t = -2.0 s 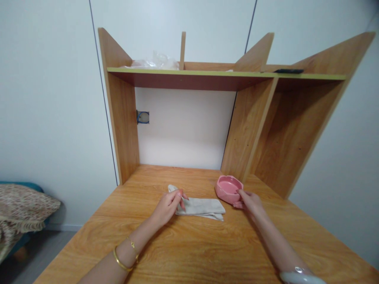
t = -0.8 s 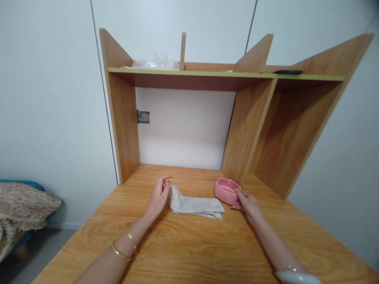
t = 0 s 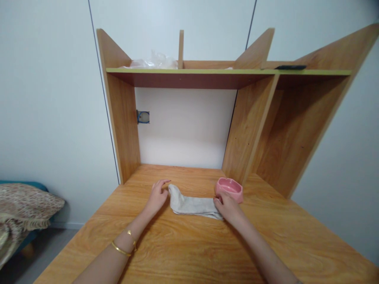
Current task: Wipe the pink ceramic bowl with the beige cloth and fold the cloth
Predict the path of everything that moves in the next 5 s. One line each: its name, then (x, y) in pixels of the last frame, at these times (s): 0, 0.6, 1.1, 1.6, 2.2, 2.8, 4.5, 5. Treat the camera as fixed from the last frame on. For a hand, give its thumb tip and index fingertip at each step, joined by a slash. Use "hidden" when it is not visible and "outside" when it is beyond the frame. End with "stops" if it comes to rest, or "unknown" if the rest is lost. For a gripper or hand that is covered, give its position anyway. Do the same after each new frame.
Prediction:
left hand: (164, 192)/(171, 182) (170, 195)/(173, 191) (171, 194)/(171, 194) (165, 191)/(167, 187) (170, 199)/(174, 198) (176, 210)/(182, 208) (185, 213)/(184, 213) (190, 219)/(195, 215)
right hand: (216, 199)/(213, 198) (217, 206)/(221, 207) (219, 201)/(221, 198) (221, 195)/(223, 191) (221, 200)/(222, 195) (220, 199)/(224, 194) (228, 206)/(226, 202) (222, 203)/(232, 210)

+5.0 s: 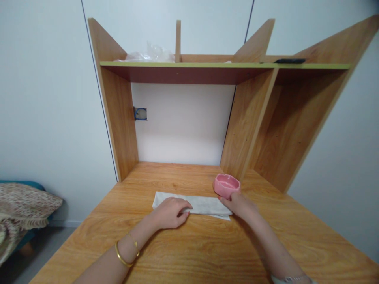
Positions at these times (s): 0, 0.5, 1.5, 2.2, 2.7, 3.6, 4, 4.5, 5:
beige cloth: (194, 204) (195, 204) (192, 201) (170, 205) (179, 200) (217, 209) (237, 207) stops
left hand: (188, 214)/(193, 211) (182, 213)/(191, 213) (188, 223)/(198, 214) (198, 236)/(195, 233) (195, 228)/(190, 231) (177, 195)/(176, 199) (177, 195)/(175, 201) (177, 194)/(176, 200) (180, 203)/(177, 189)

